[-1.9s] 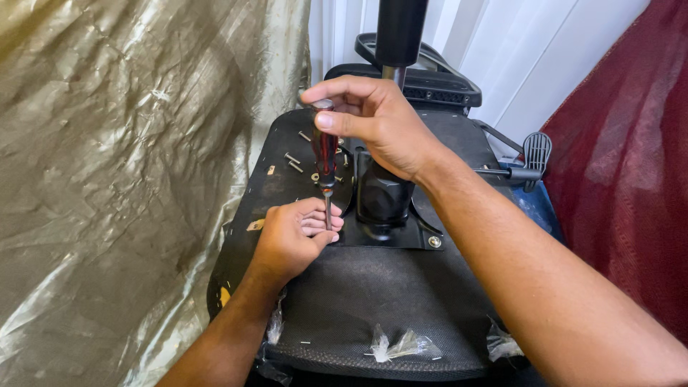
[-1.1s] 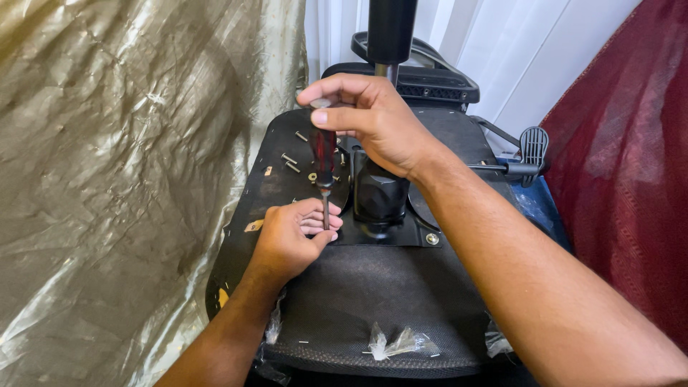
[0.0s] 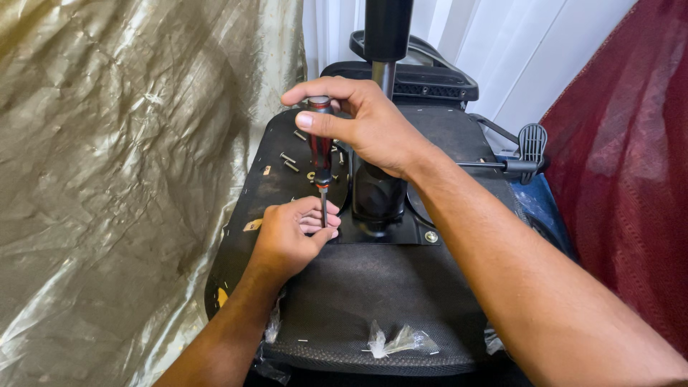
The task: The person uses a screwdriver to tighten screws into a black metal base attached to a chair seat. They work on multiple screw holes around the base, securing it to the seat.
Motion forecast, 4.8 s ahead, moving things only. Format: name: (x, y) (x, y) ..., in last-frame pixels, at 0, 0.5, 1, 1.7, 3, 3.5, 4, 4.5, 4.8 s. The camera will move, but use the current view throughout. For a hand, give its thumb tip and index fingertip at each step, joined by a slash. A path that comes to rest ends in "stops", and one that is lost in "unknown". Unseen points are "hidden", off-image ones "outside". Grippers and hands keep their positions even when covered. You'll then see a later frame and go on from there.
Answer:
silver screw with washer: hidden hidden hidden hidden (330, 235) (328, 236) (328, 237) (325, 243) (320, 248)
left hand: (335, 231)/(336, 213) (336, 231)/(336, 212) (335, 230)/(335, 212) (328, 229)/(335, 210) (332, 221)/(326, 206) (330, 214)/(327, 201) (329, 217)/(329, 204) (331, 222)/(329, 210) (330, 228)/(320, 220)
right hand: (302, 125)/(288, 104) (304, 121)/(285, 99) (314, 113)/(292, 94) (311, 112)/(299, 98) (313, 113)/(295, 88) (309, 127)/(296, 101) (308, 128)/(299, 105) (311, 126)/(296, 101) (316, 129)/(295, 101)

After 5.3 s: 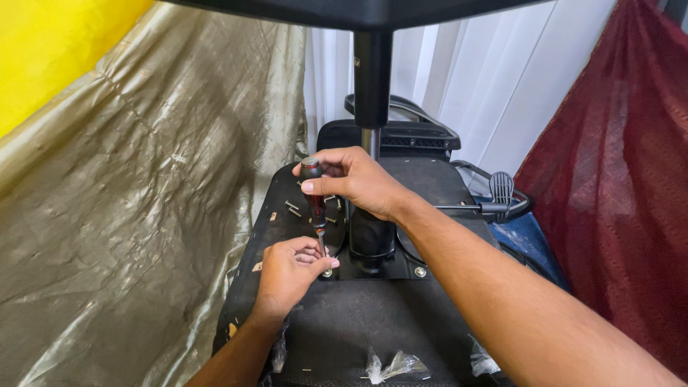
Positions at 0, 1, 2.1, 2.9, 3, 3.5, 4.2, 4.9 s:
red and black screwdriver: (317, 206) (481, 193) (494, 237) (446, 166) (427, 151) (361, 143) (335, 130) (332, 136)
left hand: (335, 261)/(325, 257) (262, 220)/(245, 212) (263, 255)/(246, 254) (306, 208)/(297, 194) (309, 203)/(301, 188) (330, 215)/(330, 200) (310, 196)/(311, 182) (324, 189)/(328, 171)
right hand: (306, 189)/(297, 175) (452, 188)/(467, 211) (470, 249)/(499, 260) (425, 141)/(428, 149) (415, 121)/(414, 132) (364, 103)/(360, 106) (331, 102)/(336, 106) (323, 112)/(326, 108)

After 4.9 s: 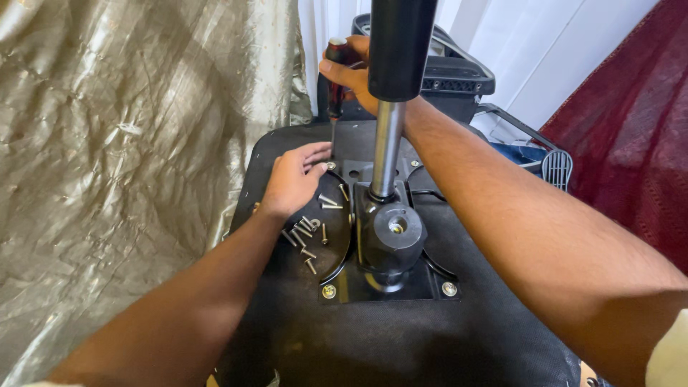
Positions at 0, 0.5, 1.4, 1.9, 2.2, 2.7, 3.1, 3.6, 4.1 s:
red and black screwdriver: (334, 99) (325, 103) (327, 108) (323, 113) (336, 109) (332, 112) (333, 110) (336, 109) (329, 111)
right hand: (323, 67)/(327, 59) (315, 84)/(310, 54) (319, 77)/(305, 58) (319, 77)/(306, 71) (326, 76)/(326, 61) (328, 78)/(310, 65) (325, 79)/(315, 57) (331, 72)/(323, 67) (325, 72)/(313, 71)

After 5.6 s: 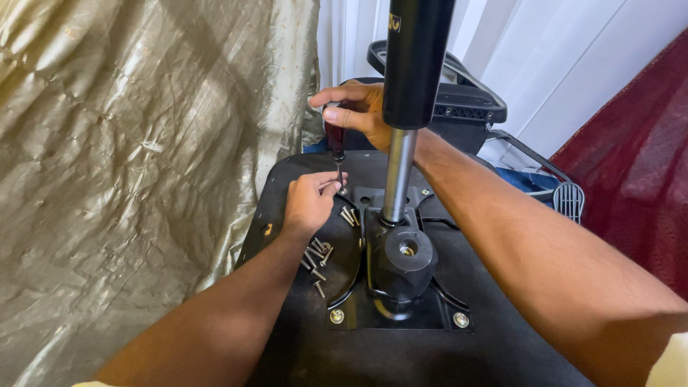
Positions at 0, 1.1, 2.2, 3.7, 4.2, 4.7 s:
right hand: (330, 117)/(317, 107) (331, 113)/(313, 105) (330, 118)/(314, 99) (332, 118)/(333, 99) (325, 118)/(313, 110) (333, 114)/(328, 100)

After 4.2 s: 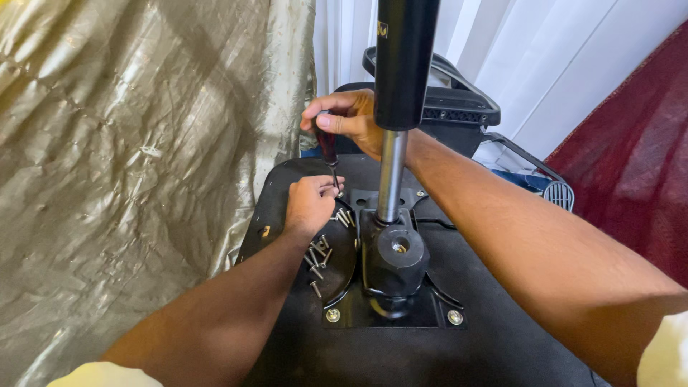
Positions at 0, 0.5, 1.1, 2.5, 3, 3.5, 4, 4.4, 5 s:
left hand: (335, 190)/(340, 180) (336, 186)/(340, 178) (336, 185)/(337, 177) (323, 192)/(332, 178) (335, 193)/(334, 182) (349, 203)/(340, 184) stops
right hand: (318, 121)/(306, 113) (326, 117)/(321, 104) (327, 113)/(318, 99) (330, 100)/(322, 96) (331, 112)/(330, 98) (331, 114)/(328, 103) (323, 121)/(319, 107) (329, 117)/(323, 99) (326, 115)/(322, 95)

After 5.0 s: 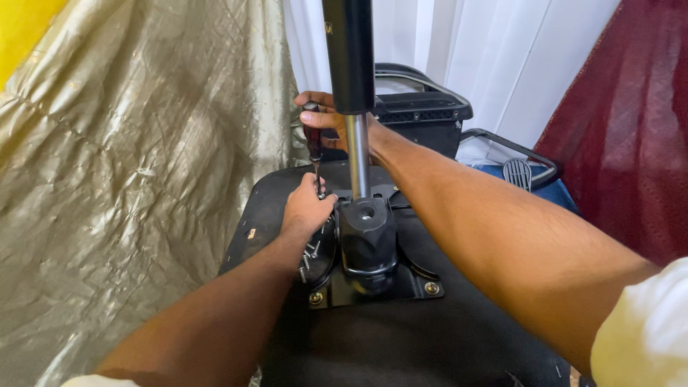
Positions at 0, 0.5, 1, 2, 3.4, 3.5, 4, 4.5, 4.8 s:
red and black screwdriver: (314, 145) (311, 146) (309, 150) (314, 143) (415, 122) (415, 123) (410, 129) stops
black office chair: (368, 244) (374, 242) (377, 247) (363, 259) stops
left hand: (335, 196)/(320, 184) (335, 196)/(317, 186) (337, 198)/(322, 185) (336, 192)/(338, 188) (384, 185)/(398, 165) (390, 189)/(406, 168) (392, 193)/(413, 170) (397, 190)/(413, 173) (394, 196)/(415, 174)
right hand: (300, 118)/(297, 102) (299, 123)/(295, 106) (295, 126)/(289, 110) (297, 108)/(292, 105) (412, 75)/(410, 80) (413, 76)/(408, 79) (402, 98)/(399, 82) (409, 97)/(409, 78) (405, 100)/(406, 83)

